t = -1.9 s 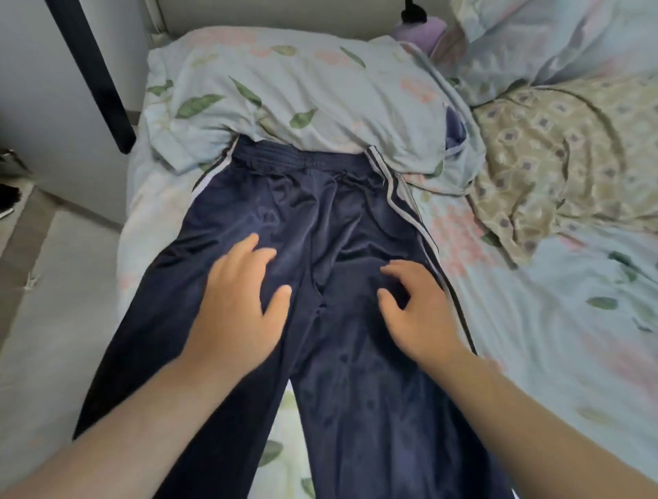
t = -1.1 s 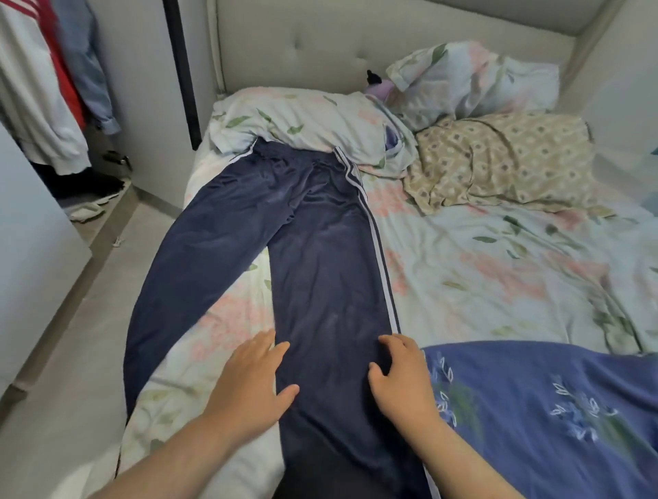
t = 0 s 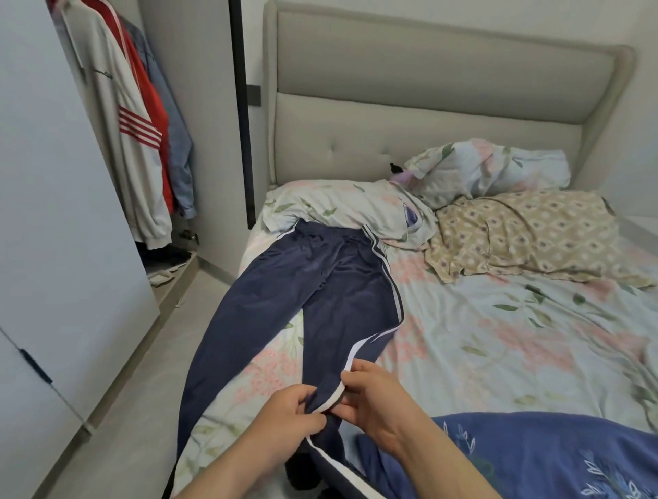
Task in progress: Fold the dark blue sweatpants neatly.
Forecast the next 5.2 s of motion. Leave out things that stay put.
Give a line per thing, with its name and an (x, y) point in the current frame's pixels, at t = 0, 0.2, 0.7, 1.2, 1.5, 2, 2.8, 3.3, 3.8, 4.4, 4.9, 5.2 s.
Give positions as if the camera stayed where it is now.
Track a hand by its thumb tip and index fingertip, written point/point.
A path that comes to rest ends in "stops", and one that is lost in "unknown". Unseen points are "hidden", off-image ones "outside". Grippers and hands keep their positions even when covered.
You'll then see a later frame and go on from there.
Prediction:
dark blue sweatpants with white side stripes: (324, 309) (323, 320) (302, 299) (284, 303) (274, 303) (292, 316) (345, 339) (352, 347) (351, 346) (345, 440) (349, 483) (347, 469)
left hand: (326, 424)/(334, 411) (312, 394)/(313, 404) (197, 361)/(185, 352) (216, 337)/(228, 346) (172, 403)/(191, 408) (211, 422)/(234, 410) (415, 445)/(423, 429) (367, 489)/outside (331, 354)/(358, 360) outside outside outside
right hand: (340, 382)/(323, 371) (399, 406)/(395, 404) (343, 358)/(349, 346) (265, 340)/(270, 323) (267, 337)/(270, 331) (215, 364)/(223, 377) (406, 418)/(398, 415) (403, 467)/(409, 470) (400, 391)/(379, 366) outside outside outside

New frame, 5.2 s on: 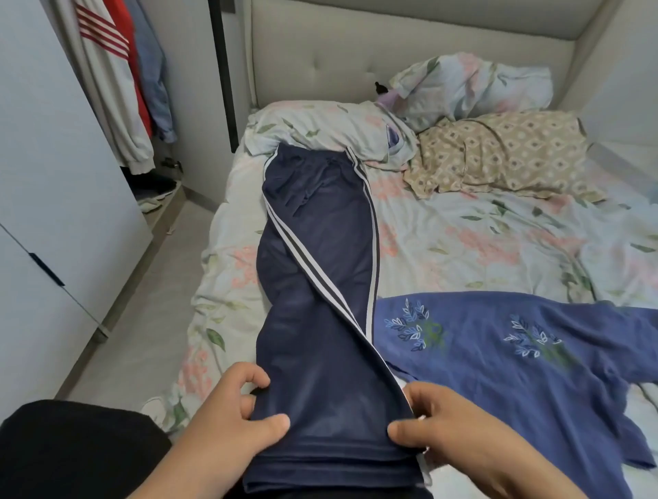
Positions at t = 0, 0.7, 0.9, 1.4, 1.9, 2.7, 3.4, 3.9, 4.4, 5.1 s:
dark blue sweatpants with white side stripes: (321, 298) (309, 220) (309, 220) (302, 201) (319, 198) (322, 207) (332, 235) (335, 255) (343, 295) (350, 309)
left hand: (282, 425)/(269, 387) (275, 273)/(274, 284) (267, 229)/(264, 235) (276, 184)/(279, 182) (304, 178)/(307, 177) (290, 215)/(289, 203) (300, 279)/(305, 276) (305, 335)/(298, 337) (291, 370)/(282, 379) (287, 411)/(255, 426)
right hand: (386, 438)/(397, 428) (300, 245)/(299, 242) (294, 214)/(294, 212) (266, 160)/(281, 169) (316, 155)/(311, 152) (354, 190)/(353, 198) (375, 262)/(379, 262) (368, 311)/(376, 315) (414, 431)/(373, 402) (391, 478)/(375, 440)

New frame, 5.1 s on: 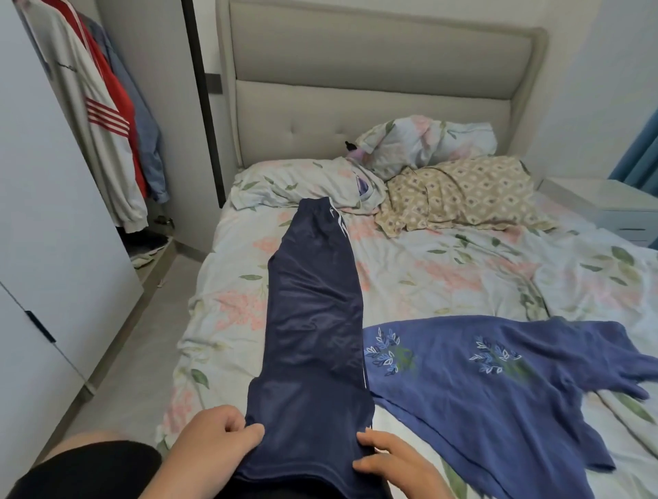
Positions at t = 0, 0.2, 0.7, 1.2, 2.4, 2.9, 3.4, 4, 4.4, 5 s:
dark blue sweatpants with white side stripes: (315, 334) (313, 330) (306, 323) (303, 295) (315, 261) (322, 275) (314, 261) (305, 283) (293, 309) (274, 334)
left hand: (260, 431)/(229, 442) (269, 428)/(251, 416) (241, 424)/(252, 394) (238, 326)/(250, 328) (291, 209)/(295, 212) (300, 210)/(296, 219) (266, 241)/(273, 248) (260, 323)/(258, 327) (219, 339)/(236, 328) (186, 338)/(196, 325)
right hand: (358, 489)/(342, 454) (353, 474)/(346, 485) (364, 433)/(347, 411) (356, 368)/(338, 367) (333, 205)/(334, 213) (336, 209)/(345, 216) (358, 240)/(352, 251) (340, 319)/(339, 326) (349, 347)/(335, 340) (357, 346)/(346, 334)

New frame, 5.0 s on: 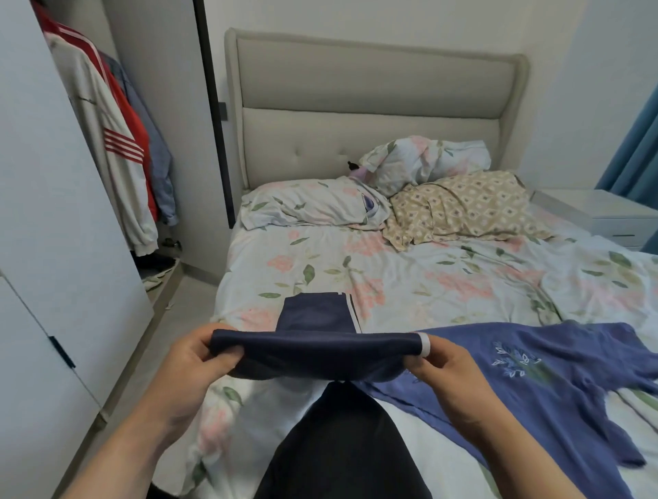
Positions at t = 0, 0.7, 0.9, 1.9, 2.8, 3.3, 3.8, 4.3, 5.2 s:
dark blue sweatpants with white side stripes: (319, 345) (315, 364) (314, 360) (317, 352) (311, 342) (314, 340) (315, 345) (314, 349) (310, 317)
left hand: (239, 351)/(252, 338) (275, 387)/(272, 379) (269, 353)/(271, 347) (286, 373)/(285, 361) (263, 337)/(259, 348) (314, 341)/(297, 313) (309, 315)/(293, 311) (305, 308)/(290, 294) (269, 317)/(267, 324)
right hand: (402, 352)/(389, 340) (373, 371)/(364, 365) (369, 349)/(362, 352) (362, 370)/(355, 368) (363, 331)/(364, 344) (327, 333)/(336, 309) (330, 321)/(338, 317) (322, 309)/(337, 293) (359, 333)/(350, 323)

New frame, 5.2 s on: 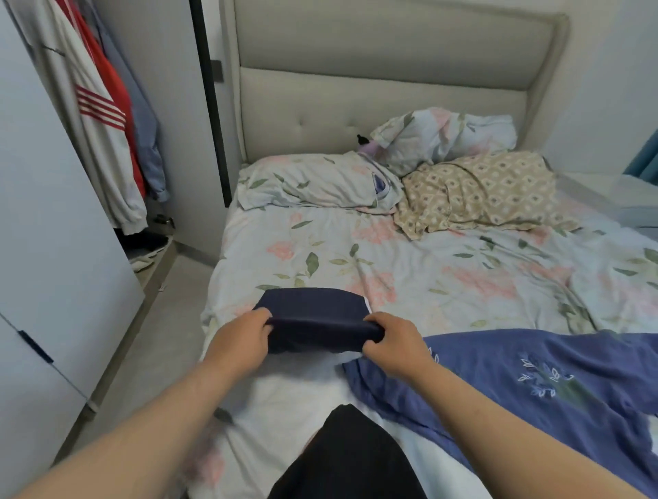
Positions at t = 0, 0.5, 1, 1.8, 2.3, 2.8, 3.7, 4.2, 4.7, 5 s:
dark blue sweatpants with white side stripes: (315, 321) (309, 346) (304, 344) (305, 353) (304, 354) (305, 353) (186, 269) outside outside outside
left hand: (266, 321)/(264, 330) (244, 267)/(245, 279) (259, 310)/(256, 322) (284, 356)/(277, 363) (273, 348)/(265, 342) (272, 344)/(266, 341) (153, 262)/(153, 245) outside outside outside
right hand: (371, 345)/(361, 332) (360, 285)/(358, 278) (339, 293)/(343, 307) (337, 344)/(332, 358) (333, 345)/(338, 344) (334, 342)/(339, 342) (219, 256)/(228, 247) (60, 77)/(84, 76) outside outside

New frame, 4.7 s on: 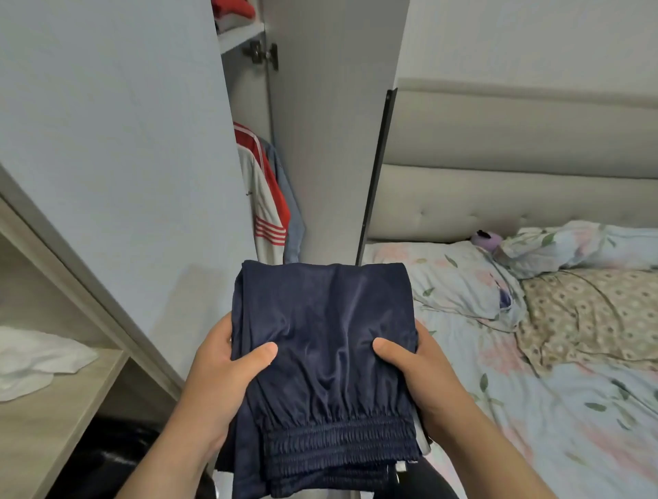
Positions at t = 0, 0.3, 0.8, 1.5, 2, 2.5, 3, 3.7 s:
dark blue sweatpants with white side stripes: (325, 370) (324, 313) (326, 207) (324, 171) (309, 149) (291, 83) (228, 1) outside
left hand: (274, 344)/(270, 311) (273, 275)/(271, 245) (293, 155)/(290, 128) (280, 129)/(276, 101) (277, 98)/(259, 65) (286, 52)/outside outside outside
right hand: (374, 343)/(375, 315) (375, 275)/(378, 252) (358, 159)/(361, 145) (353, 116)/(358, 96) (338, 92)/(340, 69) (329, 36)/outside outside outside

